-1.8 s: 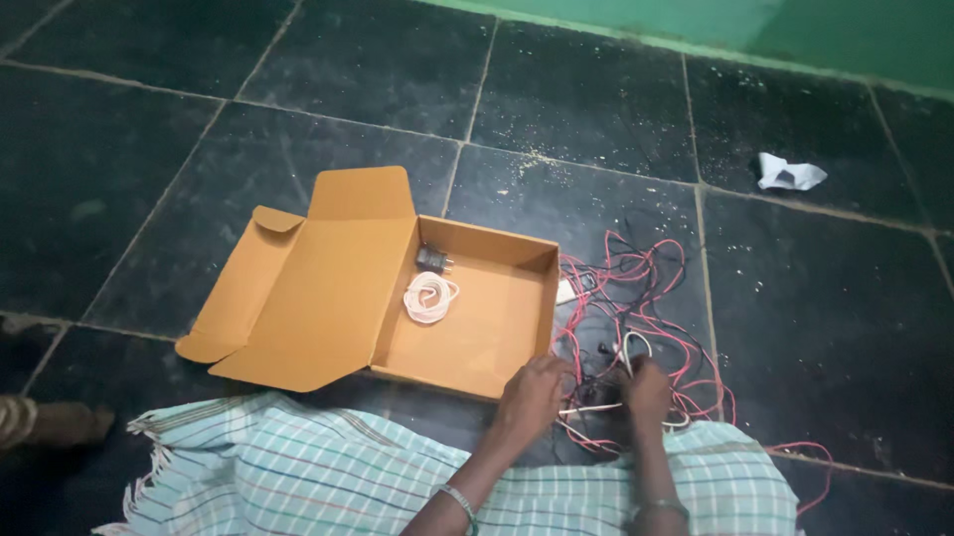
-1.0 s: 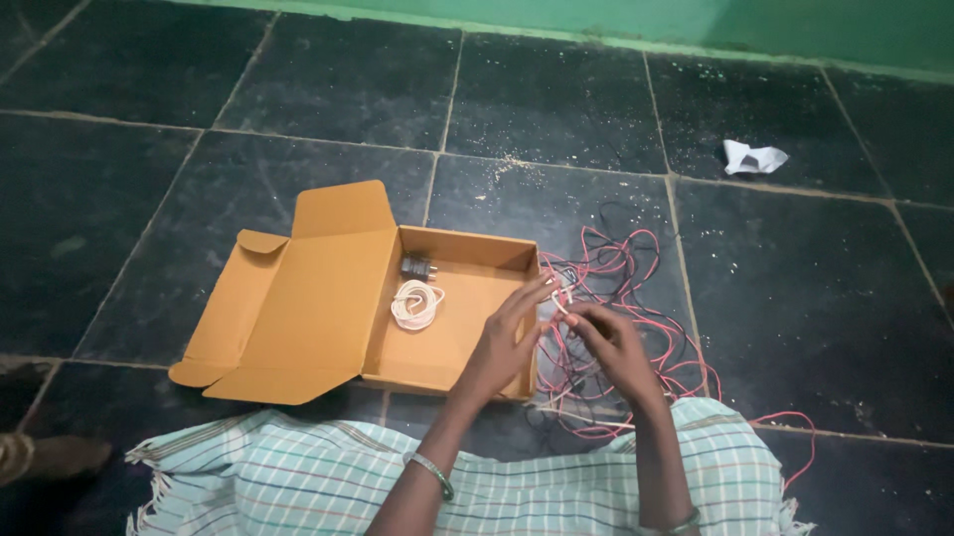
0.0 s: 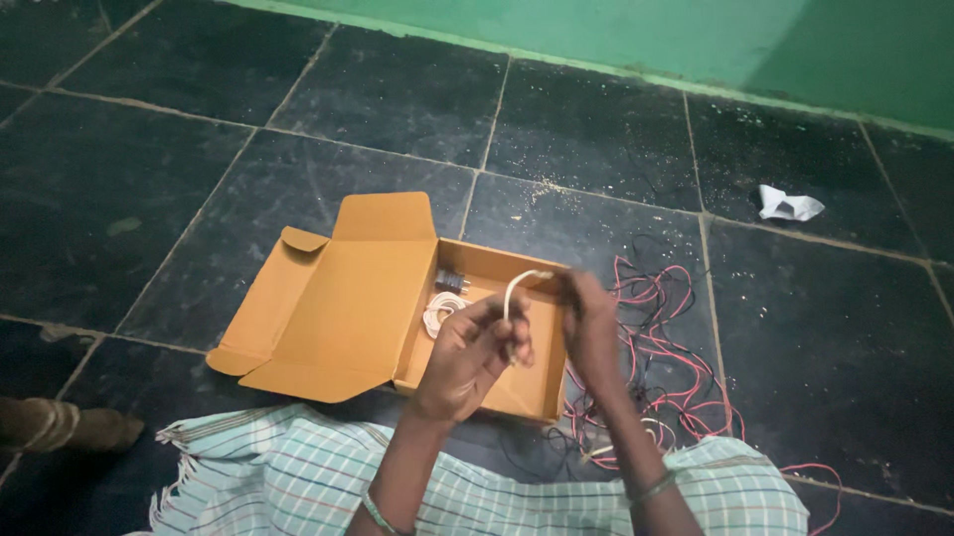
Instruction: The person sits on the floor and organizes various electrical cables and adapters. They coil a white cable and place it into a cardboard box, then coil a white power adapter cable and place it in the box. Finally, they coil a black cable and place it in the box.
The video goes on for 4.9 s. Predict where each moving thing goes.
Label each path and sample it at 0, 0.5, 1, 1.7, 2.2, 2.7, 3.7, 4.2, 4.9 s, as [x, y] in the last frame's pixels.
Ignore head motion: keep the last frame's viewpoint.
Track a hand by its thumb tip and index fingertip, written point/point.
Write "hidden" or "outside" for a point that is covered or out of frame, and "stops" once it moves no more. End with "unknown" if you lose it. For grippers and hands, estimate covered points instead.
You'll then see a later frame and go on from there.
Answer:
white cable: [522, 278] [491, 306] [502, 337] [541, 359] [516, 355] [529, 361] [635, 437] [509, 376] [517, 361]
left hand: [503, 328]/[523, 308] [477, 293]/[484, 255] [457, 281]/[476, 260] [524, 346]/[551, 336] [502, 333]/[529, 308] [531, 387]/[544, 374] [474, 334]/[492, 371] [466, 315]/[496, 333] [527, 373]/[528, 380]
right hand: [569, 296]/[557, 272] [524, 352]/[514, 336] [538, 375]/[537, 365] [565, 367]/[571, 361] [569, 375]/[573, 363] [562, 372]/[567, 359] [539, 389]/[532, 359] [521, 404]/[515, 386] [569, 403]/[573, 391]

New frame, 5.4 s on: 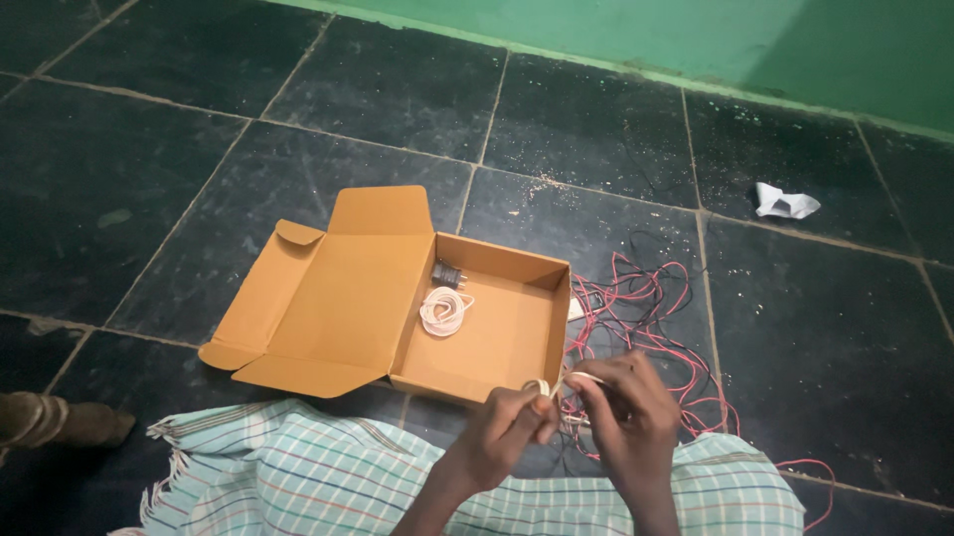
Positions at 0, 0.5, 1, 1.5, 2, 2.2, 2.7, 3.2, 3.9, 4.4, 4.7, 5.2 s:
white cable: [543, 387] [560, 405] [514, 363] [511, 355] [521, 358] [526, 365] [549, 398] [549, 415] [531, 378] [541, 374] [560, 395] [578, 444]
left hand: [542, 396]/[537, 432] [538, 422]/[541, 469] [490, 356]/[519, 403] [512, 396]/[537, 379] [542, 390]/[543, 389] [554, 402]/[542, 395] [530, 417]/[531, 436] [492, 403]/[522, 451] [543, 425]/[559, 401] [601, 440]/[563, 401] [607, 468]/[559, 442] [563, 429]/[557, 478]
right hand: [577, 378]/[579, 368] [577, 386]/[564, 395] [549, 411]/[538, 403] [529, 439]/[525, 427] [545, 436]/[542, 426] [566, 426]/[560, 409] [584, 405]/[583, 398] [579, 396]/[562, 396] [557, 438]/[549, 430] [606, 436]/[608, 424] [611, 426]/[613, 418] [604, 418]/[603, 414]

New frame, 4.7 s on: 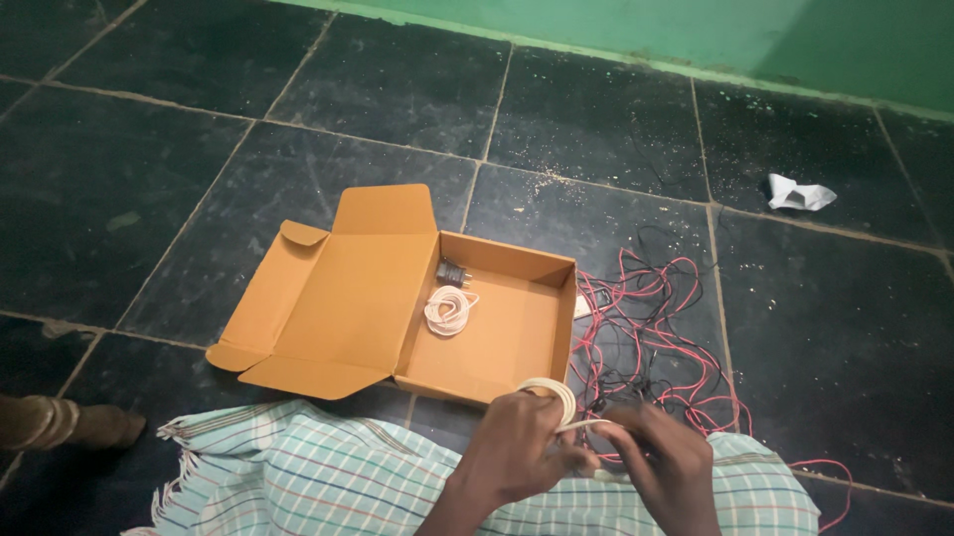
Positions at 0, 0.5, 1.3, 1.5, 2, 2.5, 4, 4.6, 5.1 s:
white cable: [556, 395] [574, 445] [455, 353] [449, 363] [488, 367] [508, 385] [541, 439] [531, 436] [537, 429]
left hand: [603, 468]/[555, 442] [557, 430]/[553, 478] [399, 360]/[437, 397] [410, 370]/[462, 390] [495, 408]/[518, 390] [539, 433]/[516, 416] [510, 432]/[486, 471] [523, 448]/[492, 473] [539, 443]/[515, 470]
right hand: [608, 425]/[611, 417] [601, 417]/[600, 414] [528, 436]/[518, 422] [515, 444]/[523, 437] [529, 450]/[542, 431] [557, 429]/[564, 411] [568, 422]/[559, 403] [549, 463]/[541, 419] [558, 444]/[541, 419]

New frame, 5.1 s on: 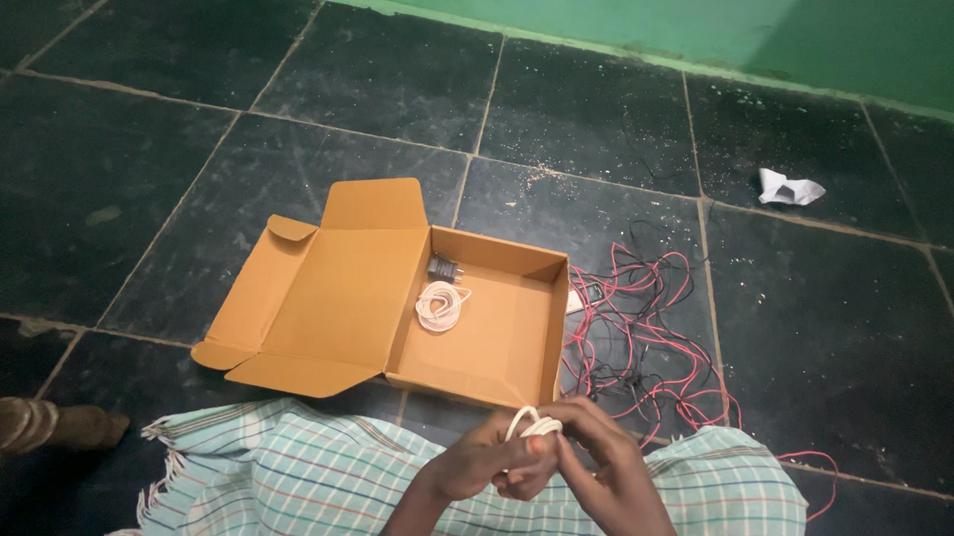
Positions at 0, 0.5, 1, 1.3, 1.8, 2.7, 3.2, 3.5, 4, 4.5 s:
white cable: [534, 427] [536, 444] [539, 434] [529, 411] [548, 434] [534, 435] [539, 418] [537, 426] [515, 402] [518, 397]
left hand: [536, 442]/[511, 469] [542, 465]/[535, 488] [525, 437]/[555, 455] [519, 417]/[505, 459] [576, 489]/[550, 483] [558, 481]/[533, 488] [540, 475]/[565, 448] [555, 471]/[555, 444] [526, 429]/[555, 420] [537, 419]/[556, 371]
right hand: [554, 442]/[537, 417] [563, 468]/[546, 433] [554, 473]/[573, 438] [557, 435]/[568, 429] [574, 422]/[575, 412] [594, 429]/[592, 423] [601, 412]/[597, 405] [592, 407]/[582, 398] [552, 426]/[576, 388] [536, 423]/[537, 404]

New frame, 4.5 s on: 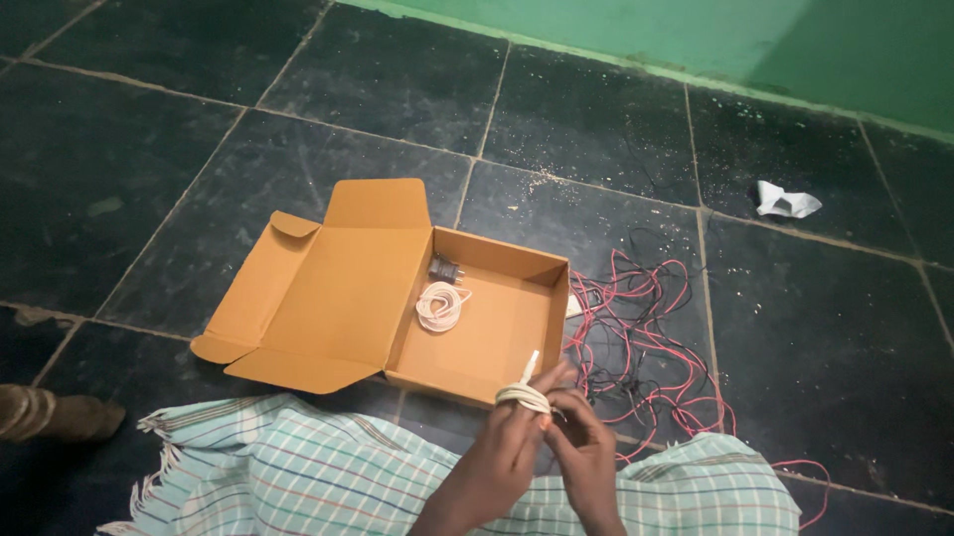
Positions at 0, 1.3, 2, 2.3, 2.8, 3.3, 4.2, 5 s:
white cable: [523, 398] [531, 346] [413, 327] [399, 324] [385, 315] [389, 318] [437, 332] [437, 332]
left hand: [543, 419]/[562, 371] [507, 416]/[507, 386] [410, 341]/[414, 324] [402, 349]/[407, 326] [395, 349]/[400, 325] [394, 348]/[400, 327] [666, 497]/[694, 486] [699, 495]/[699, 443]
right hand: [540, 424]/[541, 405] [544, 373]/[550, 359] [443, 358]/[444, 344] [434, 339]/[429, 333] [423, 351]/[430, 325] [432, 349]/[443, 333] [473, 366]/[478, 366] [487, 384]/[488, 377]

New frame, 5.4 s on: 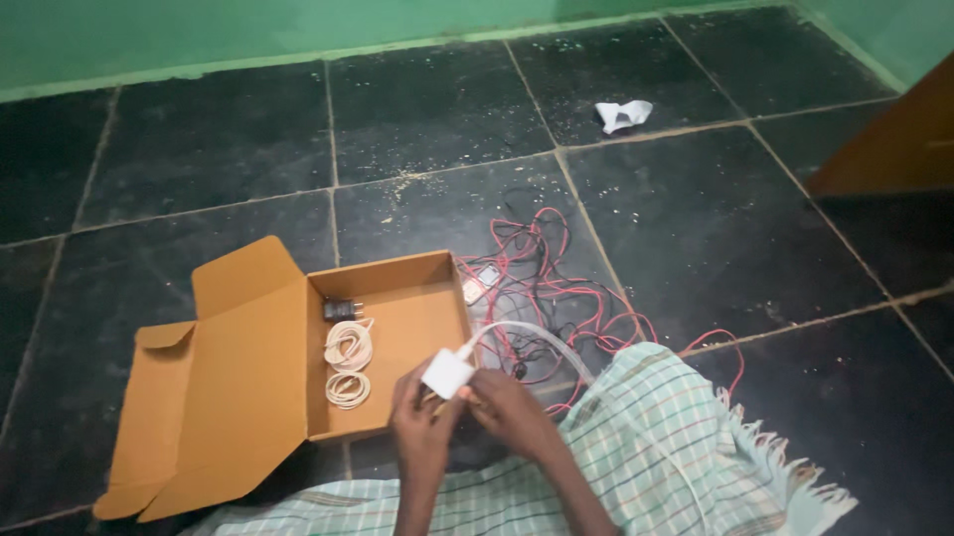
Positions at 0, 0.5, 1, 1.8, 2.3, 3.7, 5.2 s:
white power adapter with cable: [447, 374] [414, 403] [434, 422] [398, 369] [387, 379] [462, 438] [417, 396]
left hand: [464, 391]/[436, 358] [433, 424]/[410, 381] [426, 431]/[429, 401] [400, 385]/[377, 357] [403, 388]/[367, 367] [441, 454]/[447, 405] [424, 411]/[396, 375]
right hand: [467, 401]/[469, 392] [453, 384]/[427, 371] [430, 377]/[410, 372] [440, 429]/[437, 408] [442, 436]/[445, 422] [499, 375]/[497, 382] [487, 417]/[483, 403]

